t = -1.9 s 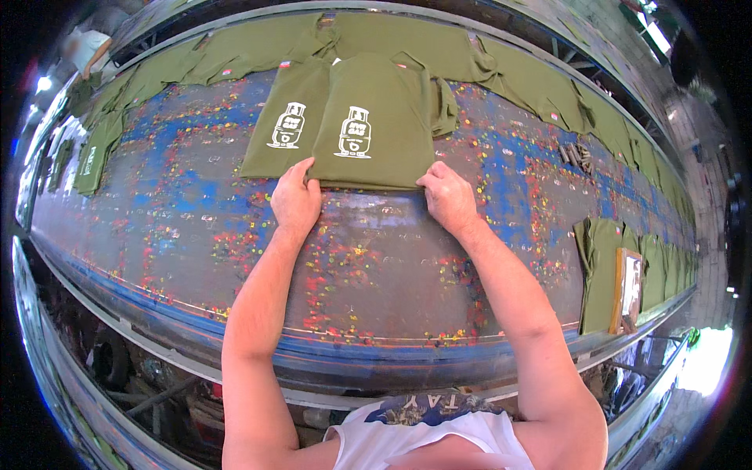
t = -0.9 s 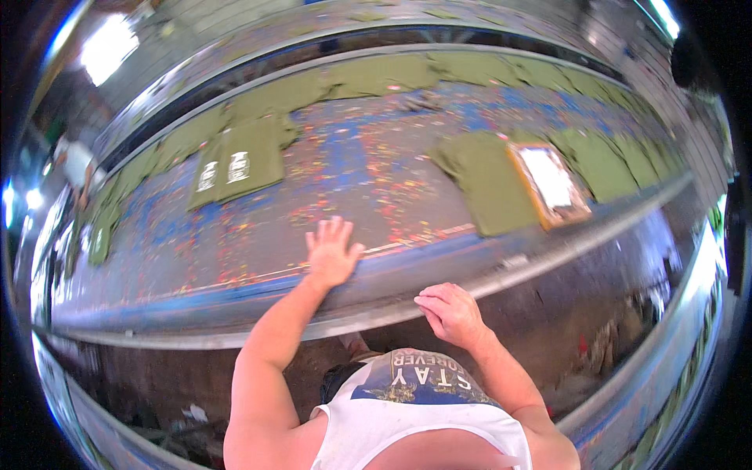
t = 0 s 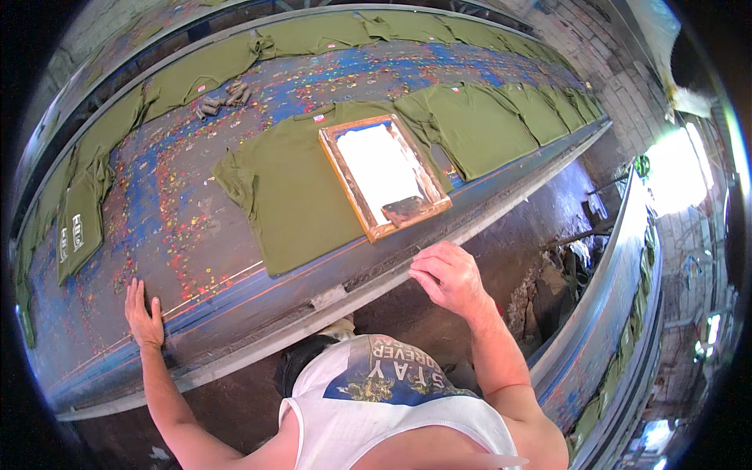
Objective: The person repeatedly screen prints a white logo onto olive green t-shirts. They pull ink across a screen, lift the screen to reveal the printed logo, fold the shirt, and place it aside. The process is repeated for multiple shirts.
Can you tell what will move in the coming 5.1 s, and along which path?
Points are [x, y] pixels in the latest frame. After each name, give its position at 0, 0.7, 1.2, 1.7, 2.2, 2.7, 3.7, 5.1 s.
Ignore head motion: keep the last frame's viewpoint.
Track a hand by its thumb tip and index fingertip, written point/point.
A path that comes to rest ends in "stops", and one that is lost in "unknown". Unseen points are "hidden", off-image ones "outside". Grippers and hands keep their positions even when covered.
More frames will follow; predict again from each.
wooden screen printing frame: [383, 174] [383, 174] [376, 179] [376, 179] [379, 178] [379, 178] [380, 171] [437, 160]
small brown squeegee: [407, 210] [406, 199] [375, 133] [410, 188] [385, 137] [393, 133] [429, 183] [484, 166]
left hand: [152, 300]/[139, 282] [339, 199]/[331, 185] [333, 207]/[315, 197] [340, 212]/[321, 199] [343, 210]/[328, 195] [341, 210]/[324, 194] [347, 209]/[343, 187] [416, 190]/[412, 173]
right hand: [413, 273]/[418, 269] [417, 214]/[403, 204] [380, 142]/[364, 137] [423, 213]/[405, 208] [396, 162]/[379, 155] [399, 156]/[384, 152] [422, 227]/[410, 208] [490, 175]/[481, 161]

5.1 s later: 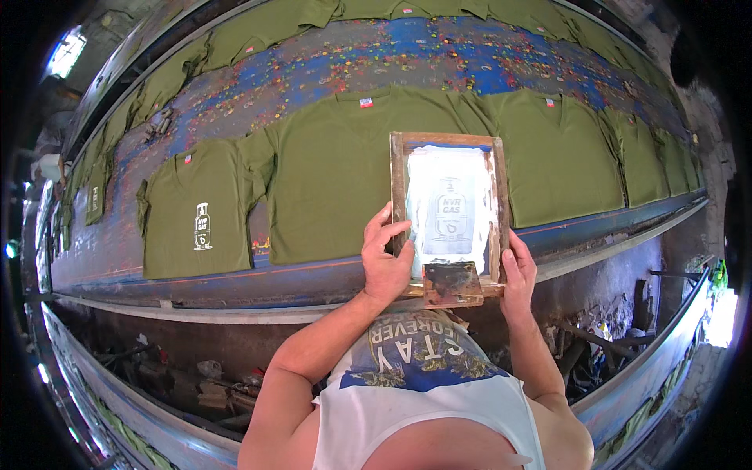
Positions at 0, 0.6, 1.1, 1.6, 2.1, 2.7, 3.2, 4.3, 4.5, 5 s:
wooden screen printing frame: [448, 214] [422, 195] [421, 195] [423, 192] stops
small brown squeegee: [452, 284] [452, 284] [452, 284] [441, 242] [438, 251] [420, 164] [421, 157] [433, 247] stops
left hand: [409, 243]/[408, 224] [383, 228]/[382, 217] [380, 233]/[377, 225] [381, 230]/[377, 223] [384, 229]/[381, 225] [378, 227]/[364, 203] [374, 225]/[356, 200] [354, 233]/[343, 209] [263, 260]/[257, 248] [202, 284]/[188, 265]
right hand: [504, 251]/[504, 228] [475, 229]/[479, 205] [475, 238]/[481, 210] [448, 281]/[433, 259] [455, 283]/[437, 260] [440, 190]/[423, 173] [441, 173]/[423, 161] [371, 290]/[362, 287] [296, 306]/[295, 302] [279, 266]/[275, 259]

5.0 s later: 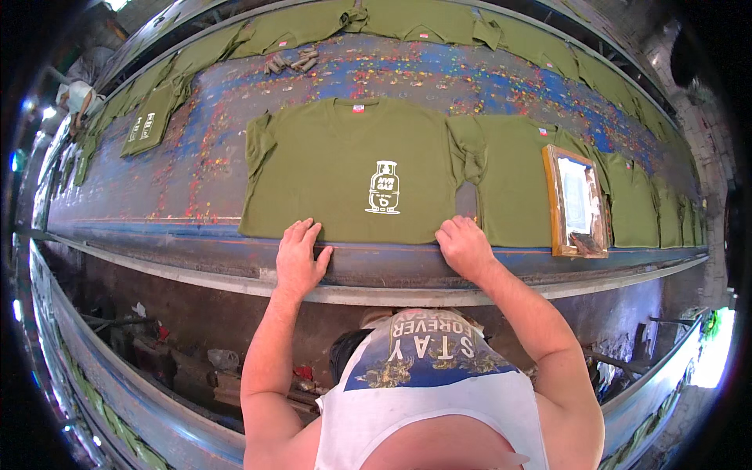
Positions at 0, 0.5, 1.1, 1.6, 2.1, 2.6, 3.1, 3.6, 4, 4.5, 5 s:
olive green t-shirt: [353, 172] [358, 160] [360, 184] [354, 189] [350, 189] [357, 180] [395, 174] [357, 151] [368, 122] [388, 19] [384, 71]
left hand: [328, 250]/[318, 224] [298, 205]/[302, 191] [264, 232]/[267, 221] [239, 250]/[245, 246] [296, 265]/[294, 242] [324, 226]/[341, 197] [356, 159]/[365, 127] [259, 92]/[266, 65] [288, 25]/[303, 16] [327, 31]/[331, 17] [341, 118]/[336, 99]
right hand: [446, 243]/[443, 235] [467, 210]/[459, 203] [454, 263]/[446, 255] [447, 270]/[440, 264] [457, 256]/[452, 252] [452, 270]/[436, 256] [398, 258]/[404, 240] [409, 225]/[426, 216] [457, 63]/[459, 43] [446, 38]/[440, 33] [431, 123]/[427, 116]

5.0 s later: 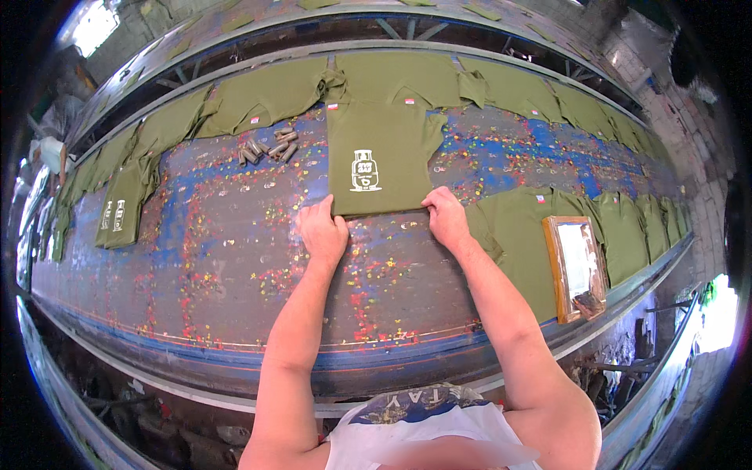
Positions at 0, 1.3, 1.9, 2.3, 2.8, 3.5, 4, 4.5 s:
small brown squeegee: [587, 304] [581, 304] [582, 270] [564, 227] [563, 232] [556, 247] [574, 260] [567, 256]
olive green t-shirt: [378, 159] [403, 158] stops
left hand: [335, 214]/[328, 192] [531, 286]/[541, 268] [539, 283]/[543, 273] [539, 285]/[541, 273] [537, 291]/[540, 276] [539, 291]/[539, 277] [536, 292]/[538, 277] [533, 285]/[543, 270]
right hand: [431, 210]/[426, 203] [586, 316]/[589, 304] [594, 273]/[591, 266] [574, 232]/[570, 223] [573, 235]/[569, 228] [568, 243]/[559, 242] [576, 248]/[575, 253] [578, 256]/[569, 252]

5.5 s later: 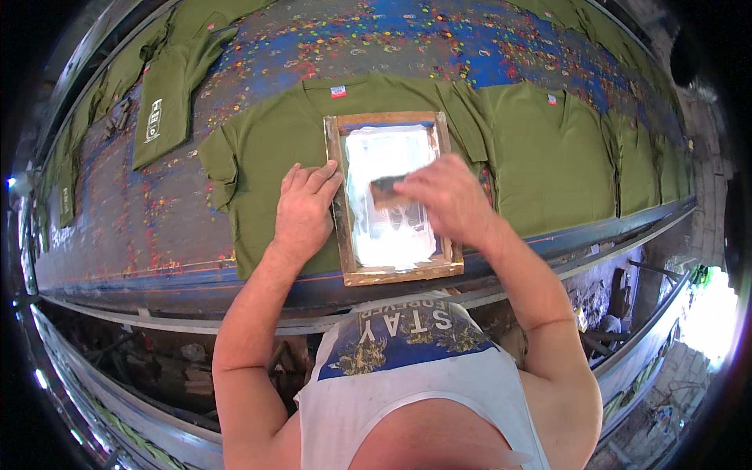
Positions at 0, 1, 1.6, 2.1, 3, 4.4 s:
wooden screen printing frame: [394, 197] [394, 197] [394, 197] [394, 198] [524, 196] [610, 204]
small brown squeegee: [395, 192] [394, 175] [399, 263] [507, 245] stops
left hand: [319, 197]/[337, 175] [320, 193]/[337, 172] [330, 198]/[330, 173] [336, 216]/[323, 194] [477, 239]/[481, 228] [590, 222]/[599, 210]
right hand: [424, 197]/[403, 189] [421, 178]/[402, 170] [417, 282]/[408, 268] [465, 251]/[463, 236] [567, 249]/[556, 227] [628, 238]/[620, 226]

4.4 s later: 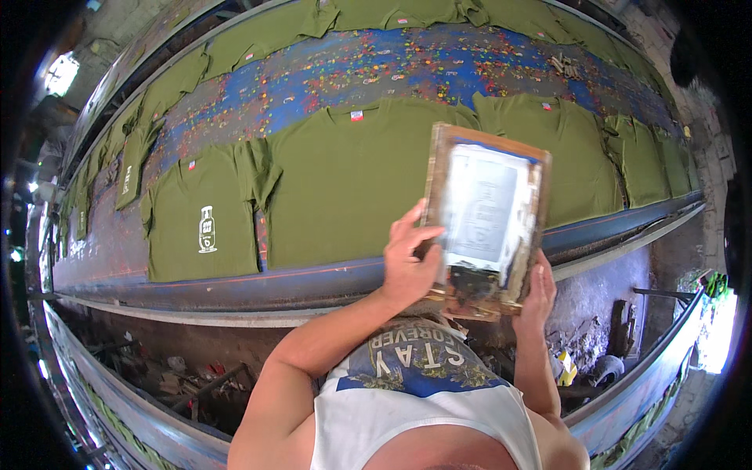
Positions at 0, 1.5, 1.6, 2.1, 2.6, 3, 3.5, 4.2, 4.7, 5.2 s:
wooden screen printing frame: [485, 219] [405, 189] [404, 188] [406, 186] [406, 184] [404, 183] [405, 183] [410, 182] [390, 182] [390, 182]
small brown squeegee: [472, 293] [472, 293] [472, 293] [417, 244] [417, 244] [411, 206] [404, 147] [413, 240] [400, 235] [400, 235]
left hand: [433, 247]/[439, 229] [371, 230]/[371, 222] [371, 229]/[370, 222] [369, 227]/[369, 225] [367, 219]/[363, 208] [365, 216]/[352, 191] [365, 216]/[346, 190] [361, 205]/[342, 184] [345, 214]/[334, 198] [208, 263]/[200, 250]
right hand: [538, 264]/[531, 248] [467, 223]/[468, 206] [466, 221]/[467, 205] [439, 270]/[423, 251] [440, 257]/[424, 242] [427, 226]/[412, 206] [427, 154]/[405, 142] [418, 268]/[407, 244] [387, 293]/[377, 287] [270, 285]/[261, 274]

